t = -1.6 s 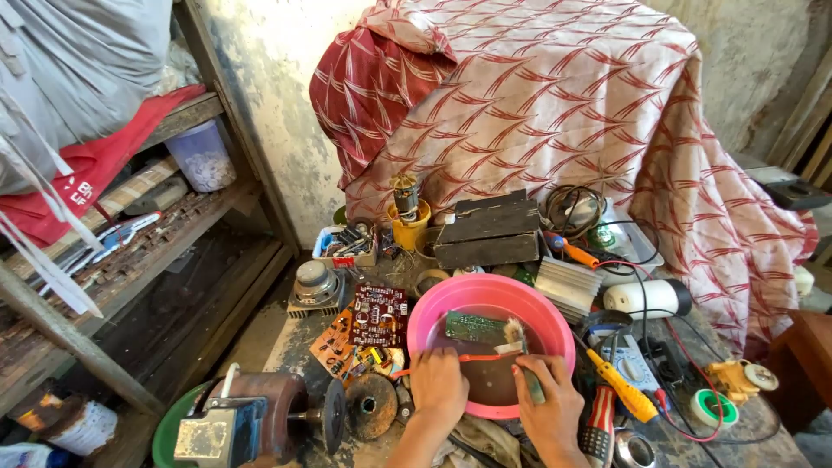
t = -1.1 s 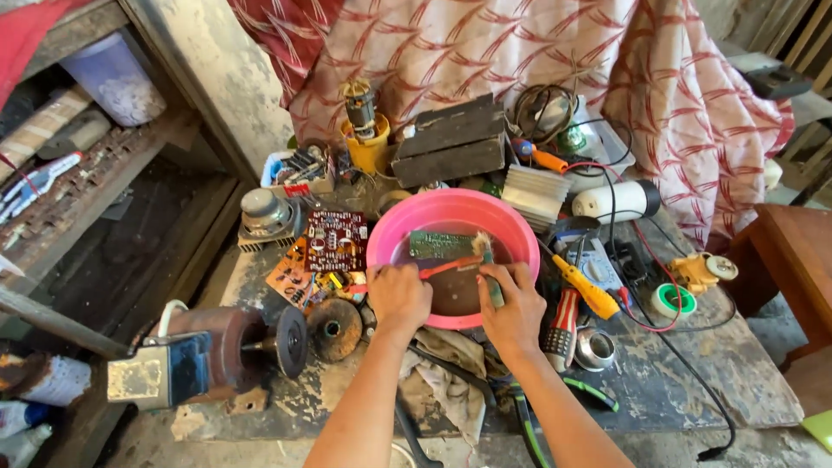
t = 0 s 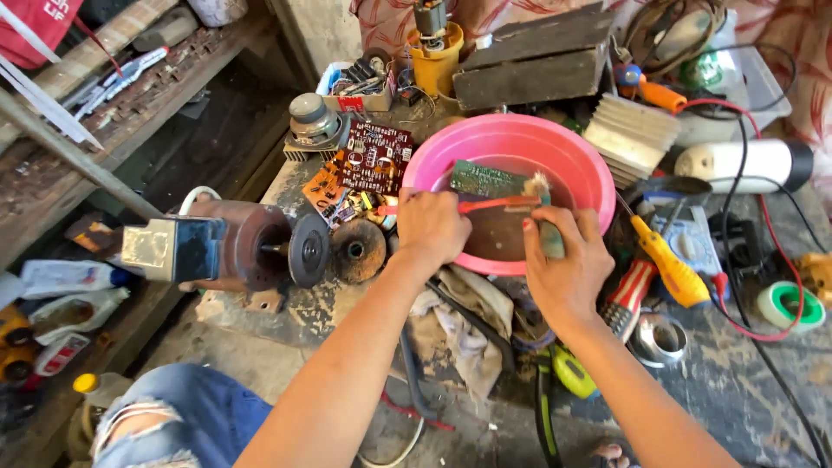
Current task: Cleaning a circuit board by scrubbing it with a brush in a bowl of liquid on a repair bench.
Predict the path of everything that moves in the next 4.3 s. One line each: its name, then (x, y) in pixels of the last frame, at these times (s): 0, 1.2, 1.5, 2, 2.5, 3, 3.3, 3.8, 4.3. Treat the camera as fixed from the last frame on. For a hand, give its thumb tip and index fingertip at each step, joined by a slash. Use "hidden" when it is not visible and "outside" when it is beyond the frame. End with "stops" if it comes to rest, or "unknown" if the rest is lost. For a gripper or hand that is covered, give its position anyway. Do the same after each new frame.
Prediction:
green-handled paintbrush: (546, 218) (573, 182) (575, 179) (571, 191) (573, 194) (568, 194) (570, 197) stops
orange-red toothbrush: (460, 208) (495, 216) (496, 209) (494, 207) (493, 202) (491, 204) (492, 206) (501, 211) (499, 214)
left hand: (462, 224)/(453, 223) (505, 193)/(525, 197) (502, 193)/(526, 195) (508, 191)/(503, 195) (501, 188)/(510, 190) (495, 192)/(512, 187) (499, 192)/(499, 211) (506, 201)/(519, 204) (500, 206)/(513, 205)
right hand: (531, 218)/(535, 216) (573, 200)/(579, 181) (580, 204)/(582, 185) (580, 212)/(582, 199) (577, 218)/(577, 203) (568, 214)/(564, 206) (587, 219)/(574, 212) (587, 196)/(589, 188) (572, 193)/(579, 187)

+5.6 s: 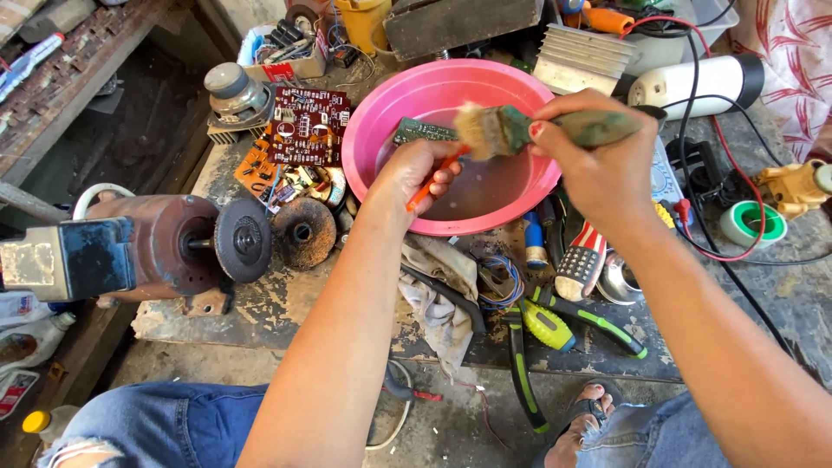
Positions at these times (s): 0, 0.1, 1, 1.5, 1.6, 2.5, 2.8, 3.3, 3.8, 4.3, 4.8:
green-handled paintbrush: (539, 130) (534, 134) (537, 131) (537, 131) (542, 129) (562, 118) (569, 115) (563, 122) (587, 111) (601, 100) (558, 123)
orange-red toothbrush: (451, 160) (453, 160) (448, 151) (439, 154) (442, 151) (422, 131) (325, 74) (317, 137) (350, 172) stops
small green circuit board: (432, 135) (432, 135) (432, 135) (432, 135) (432, 135) (432, 135) (432, 135) (432, 135) (436, 141) (455, 135) (446, 158)
left hand: (455, 149)/(468, 150) (463, 149)/(462, 154) (456, 152)/(458, 151) (452, 154)/(456, 151) (456, 155)/(459, 152) (437, 121)/(443, 123) (349, 124)/(361, 107) (336, 167)/(314, 144) (468, 179)/(464, 134) (480, 134)/(465, 142) (457, 128)/(471, 145)
right hand: (533, 126)/(533, 122) (529, 131)/(527, 128) (529, 137)/(527, 125) (530, 134)/(533, 119) (542, 132)/(540, 115) (563, 117)/(563, 106) (569, 111)/(567, 103) (563, 113)/(562, 103) (589, 109)/(586, 94) (607, 97)/(604, 86) (546, 117)/(546, 108)

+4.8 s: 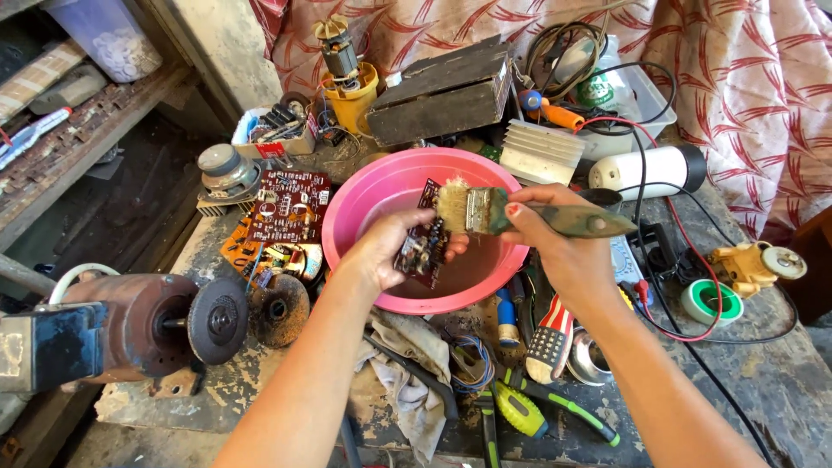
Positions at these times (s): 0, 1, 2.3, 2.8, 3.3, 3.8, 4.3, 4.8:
green-handled paintbrush: (523, 214) (557, 199) (499, 231) (502, 224) (534, 213) (535, 202) (521, 217) (511, 223)
small green circuit board: (425, 237) (422, 245) (415, 257) (426, 244) (429, 209) (432, 218) (430, 231) (430, 214)
left hand: (435, 211)/(449, 224) (450, 247)/(420, 237) (404, 215)/(437, 238) (448, 243)/(440, 229) (432, 246)/(429, 217) (439, 245)/(434, 230) (423, 212)/(442, 237) (434, 216)/(427, 229)
right hand: (512, 210)/(512, 201) (544, 195)/(542, 185) (481, 233)/(482, 222) (485, 238)/(483, 221) (520, 215)/(521, 199) (520, 204)/(525, 186) (507, 227)/(501, 216) (511, 227)/(499, 216)

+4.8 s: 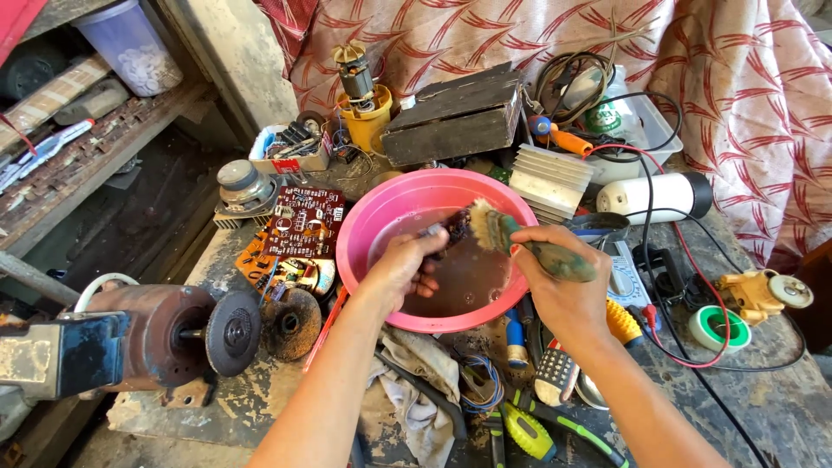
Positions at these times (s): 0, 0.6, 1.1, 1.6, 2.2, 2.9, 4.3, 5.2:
green-handled paintbrush: (524, 243) (497, 258) (479, 264) (513, 252) (535, 237) (496, 253) (533, 246) (538, 241)
small green circuit board: (449, 234) (431, 256) (449, 239) (440, 223) (443, 238) (455, 247) stops
left hand: (446, 233)/(439, 246) (428, 226)/(430, 233) (421, 227)/(424, 229) (438, 233)/(444, 211) (433, 235)/(443, 237) (418, 226)/(430, 234) (430, 233)/(427, 225) (435, 227)/(427, 223)
right hand: (524, 247)/(513, 236) (486, 265)/(481, 253) (468, 272)/(460, 266) (501, 260)/(493, 249) (526, 242)/(520, 230) (480, 261)/(477, 251) (525, 242)/(526, 236) (522, 248)/(528, 237)

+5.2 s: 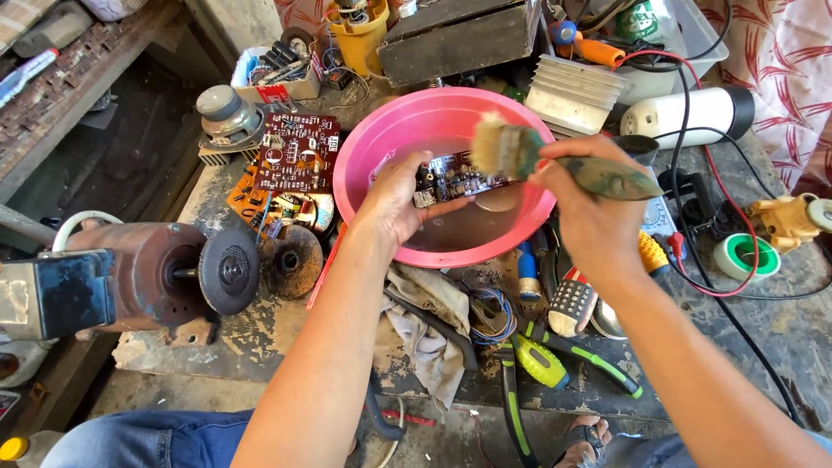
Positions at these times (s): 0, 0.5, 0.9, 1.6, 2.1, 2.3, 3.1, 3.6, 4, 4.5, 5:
green-handled paintbrush: (553, 160) (536, 169) (531, 170) (565, 157) (566, 160) (519, 180) (498, 181) (538, 162) (531, 169) (565, 157) (565, 162)
left hand: (436, 149)/(427, 148) (435, 147)/(438, 147) (426, 150)/(434, 154) (430, 153)/(421, 159) (430, 152)/(426, 159) (416, 147)/(420, 155) (416, 145)/(427, 154) (423, 154)/(427, 160) (425, 153)/(431, 158) (427, 157)/(426, 163) (433, 157)/(431, 164)
right hand: (533, 169)/(542, 155) (519, 178)/(528, 163) (507, 180)/(513, 166) (550, 163)/(552, 150) (553, 166)/(553, 150) (507, 190)/(502, 172) (484, 195)/(483, 186) (517, 174)/(518, 166) (514, 175)/(515, 171) (553, 162)/(550, 154) (554, 167)/(552, 159)

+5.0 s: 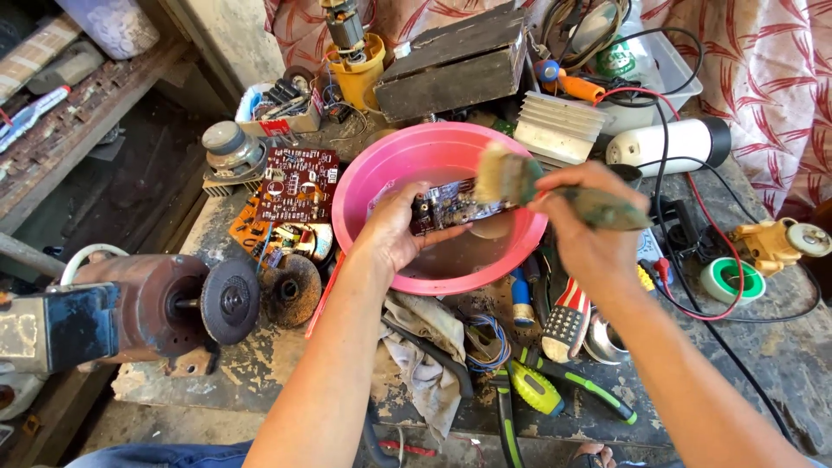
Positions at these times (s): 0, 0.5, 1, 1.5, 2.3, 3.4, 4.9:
green-handled paintbrush: (549, 190) (510, 198) (497, 202) (528, 197) (506, 211) (526, 195) (537, 188)
left hand: (425, 185)/(424, 191) (422, 186)/(427, 190) (417, 183)/(426, 184) (417, 182)/(426, 186) (409, 177)/(411, 183) (423, 184)/(421, 190) (421, 184)/(422, 186)
right hand: (539, 194)/(536, 188) (492, 212)/(493, 208) (478, 215)/(476, 209) (511, 204)/(510, 195) (487, 220)/(485, 211) (517, 206)/(511, 200) (523, 197)/(522, 190)

